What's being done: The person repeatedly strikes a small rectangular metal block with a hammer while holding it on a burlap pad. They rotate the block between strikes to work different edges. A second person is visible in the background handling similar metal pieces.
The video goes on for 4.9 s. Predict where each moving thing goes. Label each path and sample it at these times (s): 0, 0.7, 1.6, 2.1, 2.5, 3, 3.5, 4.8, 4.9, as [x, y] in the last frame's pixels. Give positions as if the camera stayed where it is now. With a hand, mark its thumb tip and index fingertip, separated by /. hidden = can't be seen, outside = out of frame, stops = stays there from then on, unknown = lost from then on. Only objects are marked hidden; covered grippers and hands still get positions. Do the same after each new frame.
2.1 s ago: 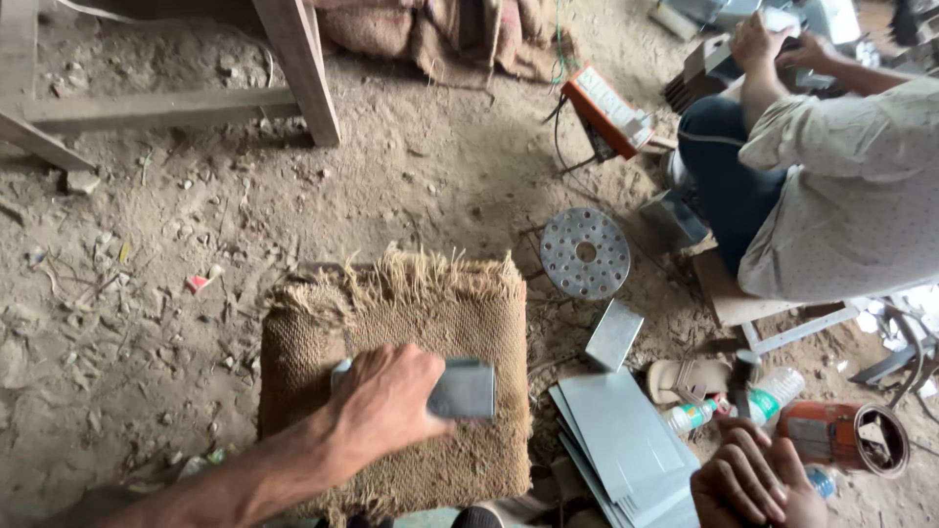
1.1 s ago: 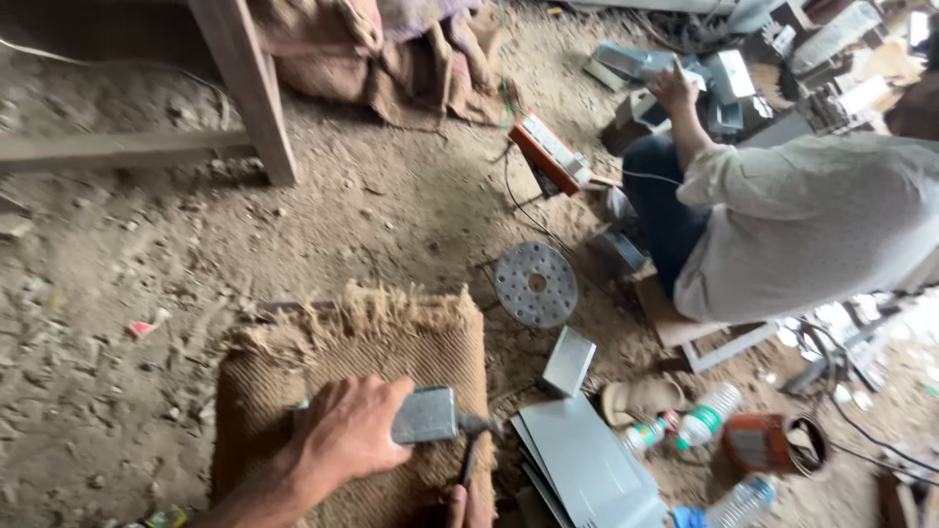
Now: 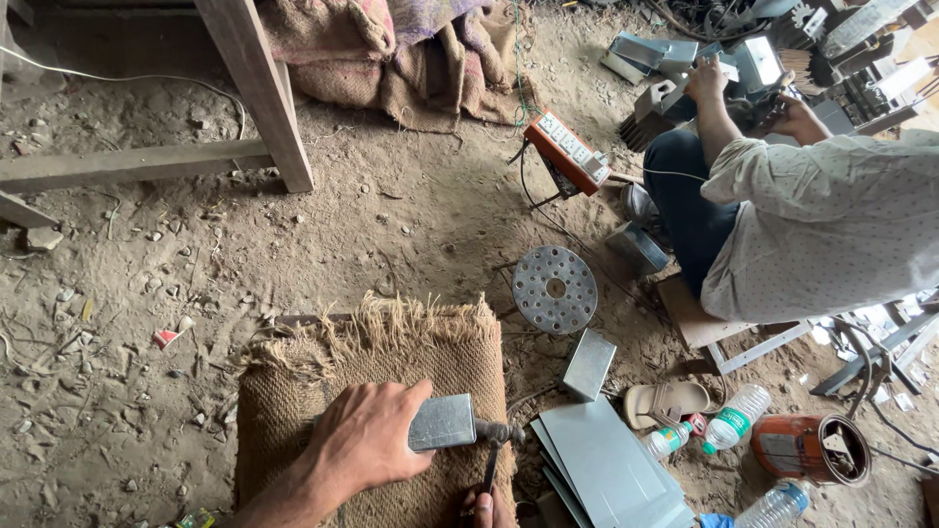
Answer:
rectangular sheet-metal box: [403, 425] [400, 421] [444, 340] [454, 347] [454, 337] [456, 337] [459, 339] [443, 343] [444, 341]
ball-peen hammer: [491, 462] [493, 463] [510, 457] [541, 452] outside [764, 489] [591, 424] [461, 434] [464, 433]
left hand: [423, 446]/[413, 411] [450, 404]/[438, 360] [468, 399]/[418, 295] [474, 397]/[421, 305] [472, 387]/[422, 301] [474, 380]/[421, 297] [480, 394]/[423, 297] [457, 395]/[403, 304] [456, 391]/[406, 300]
right hand: [488, 479]/[469, 488] [486, 487]/[469, 499] [507, 484]/[496, 511] [552, 488]/[544, 507] [600, 472]/[595, 469] [606, 459]/[613, 447] [582, 471]/[590, 446] [459, 470]/[462, 450] [466, 468]/[474, 446]

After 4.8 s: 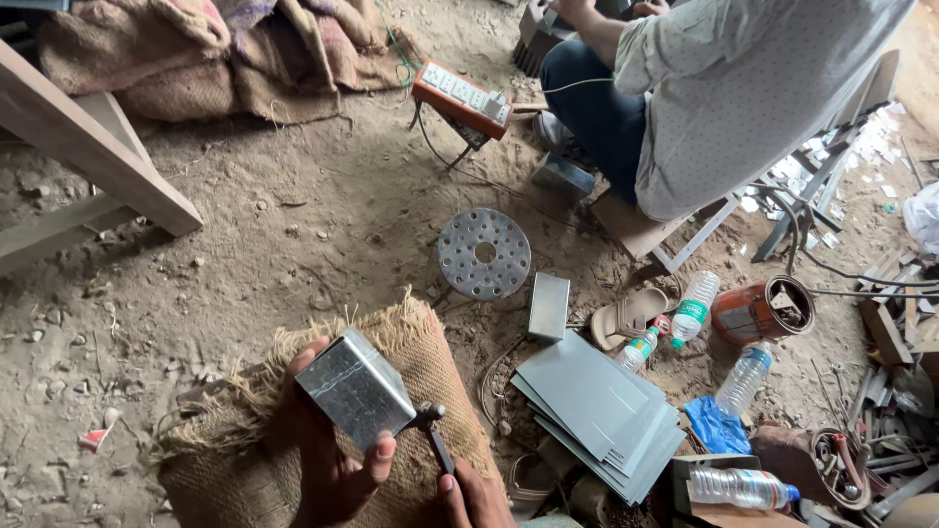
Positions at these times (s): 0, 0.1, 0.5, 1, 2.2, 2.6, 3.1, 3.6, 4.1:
rectangular sheet-metal box: [355, 390] [355, 388] [367, 399] [362, 411] [360, 413] [362, 407] [359, 413] [353, 409] [386, 406]
ball-peen hammer: [437, 444] [439, 444] [453, 448] [453, 445] [453, 447] [451, 450] [450, 448] [454, 441] [482, 435]
left hand: [387, 440]/[301, 362] [384, 437]/[303, 356] [401, 444]/[301, 376] [402, 453]/[348, 370] [399, 457]/[347, 373] [402, 451]/[351, 367] [395, 456]/[343, 372] [314, 459]/[275, 372] [343, 387]/[374, 348]
right hand: [445, 482]/[444, 459] [451, 478]/[454, 451] [458, 494]/[470, 466] [463, 483]/[463, 464] [464, 489]/[466, 466] [468, 488]/[472, 462] [458, 485]/[453, 482] [467, 486]/[467, 467] [492, 462]/[486, 454]

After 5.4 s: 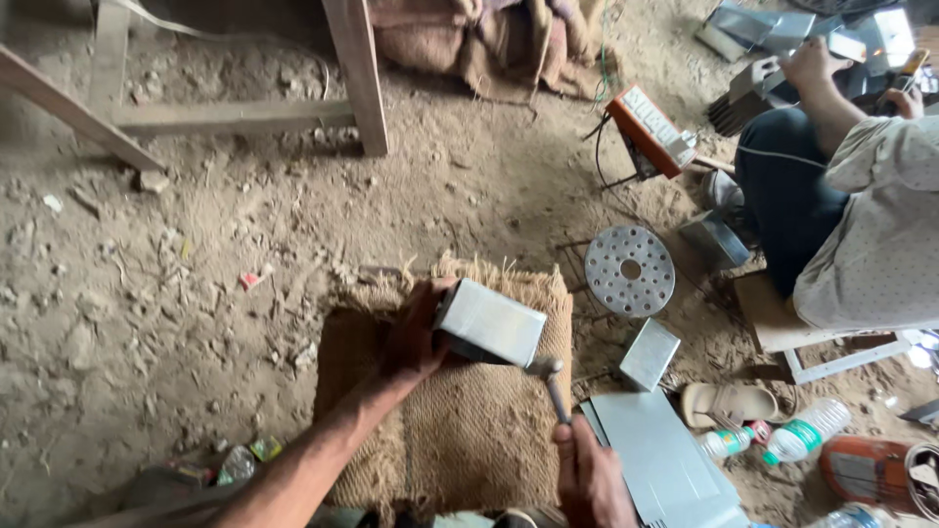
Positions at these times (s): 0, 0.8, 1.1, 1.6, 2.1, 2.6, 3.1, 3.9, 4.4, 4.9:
rectangular sheet-metal box: [489, 324] [481, 332] [490, 333] [510, 382] [442, 361] [451, 356] [460, 382] [451, 384] [453, 381] [456, 377]
ball-peen hammer: [556, 396] [576, 415] [561, 433] [559, 452] [813, 512] [609, 416] [707, 487] [563, 442] [579, 402] [687, 419]
left hand: [456, 306]/[455, 280] [462, 335]/[452, 290] [455, 376]/[465, 328] [488, 440]/[525, 328] [438, 426]/[473, 322] [465, 423]/[483, 326] [489, 408]/[475, 346] [479, 410]/[478, 339] [475, 409]/[472, 347] [482, 414]/[475, 348]
right hand: [564, 435]/[566, 431] [581, 444]/[590, 435] [561, 475]/[558, 461] [561, 468]/[549, 460] [677, 475]/[668, 468] [612, 453]/[616, 445] [690, 483]/[674, 489] [584, 468]/[587, 479] [588, 444]/[594, 464] [669, 471]/[647, 475]

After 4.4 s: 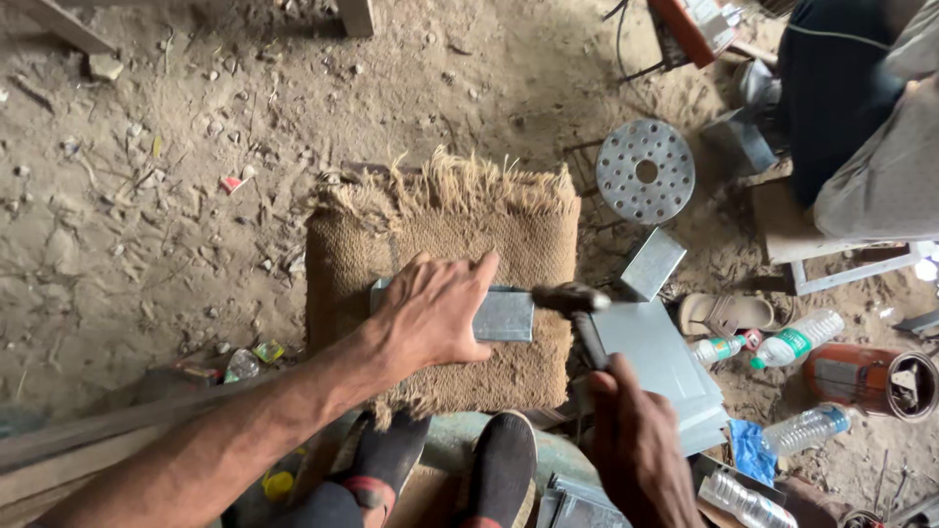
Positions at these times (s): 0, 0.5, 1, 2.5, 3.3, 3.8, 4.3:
rectangular sheet-metal box: [453, 312] [456, 308] [452, 322] [482, 255] [481, 247] [486, 284] [462, 279]
ball-peen hammer: [588, 336] [709, 358] [693, 344] [641, 408] [610, 413] [531, 413] [624, 381]
left hand: [476, 342]/[473, 277] [483, 347]/[476, 278] [496, 353]/[488, 303] [508, 243]/[534, 217] [503, 236]/[527, 216] [512, 277]/[515, 221] [499, 325]/[526, 235]
right hand: [595, 379]/[600, 397] [684, 412]/[658, 413] [690, 387]/[651, 403] [598, 427]/[599, 420] [566, 404]/[566, 394] [542, 432]/[548, 410] [622, 411]/[618, 419]

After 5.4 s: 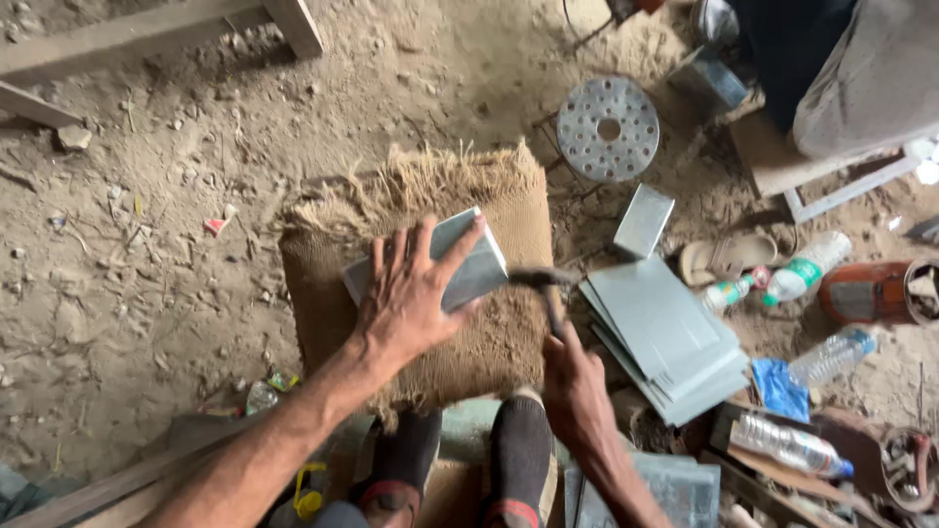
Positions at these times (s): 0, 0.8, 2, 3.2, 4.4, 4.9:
rectangular sheet-metal box: [428, 270] [443, 257] [444, 256] [461, 267] [409, 273] [463, 289]
ball-peen hammer: [553, 307] [642, 321] [499, 336] [478, 356] [525, 337] [595, 310]
left hand: [476, 311]/[475, 220] [454, 372]/[367, 262] [419, 225]/[414, 205] [419, 237]/[419, 222] [404, 258]/[384, 231] [451, 313]/[433, 244]
right hand: [573, 343]/[559, 349] [637, 352]/[603, 362] [525, 380]/[538, 384] [504, 384]/[521, 382] [534, 362]/[536, 371] [527, 352]/[567, 342]

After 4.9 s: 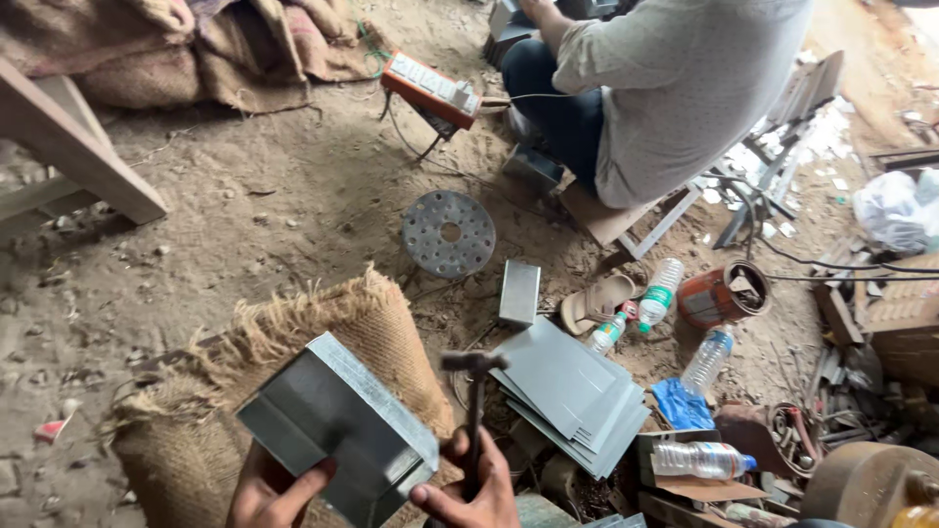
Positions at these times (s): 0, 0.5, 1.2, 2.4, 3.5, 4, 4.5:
rectangular sheet-metal box: [337, 430] [376, 433] [189, 387] [129, 397] [113, 410] [95, 316] [296, 398]
ball-peen hammer: [474, 408] [483, 385] [501, 394] [235, 350] [162, 319] [371, 322] [446, 383]
left hand: [328, 462]/[296, 390] [370, 429]/[390, 390] [160, 407]/[152, 388] [111, 456]/[82, 391] [107, 437]/[54, 406] [86, 389]/[11, 356] [350, 434]/[327, 382]
right hand: [417, 478]/[458, 447] [448, 467]/[469, 425] [489, 439]/[479, 420] [278, 365]/[229, 343] [196, 319]/[153, 306] [373, 380]/[373, 359] [459, 422]/[459, 370]

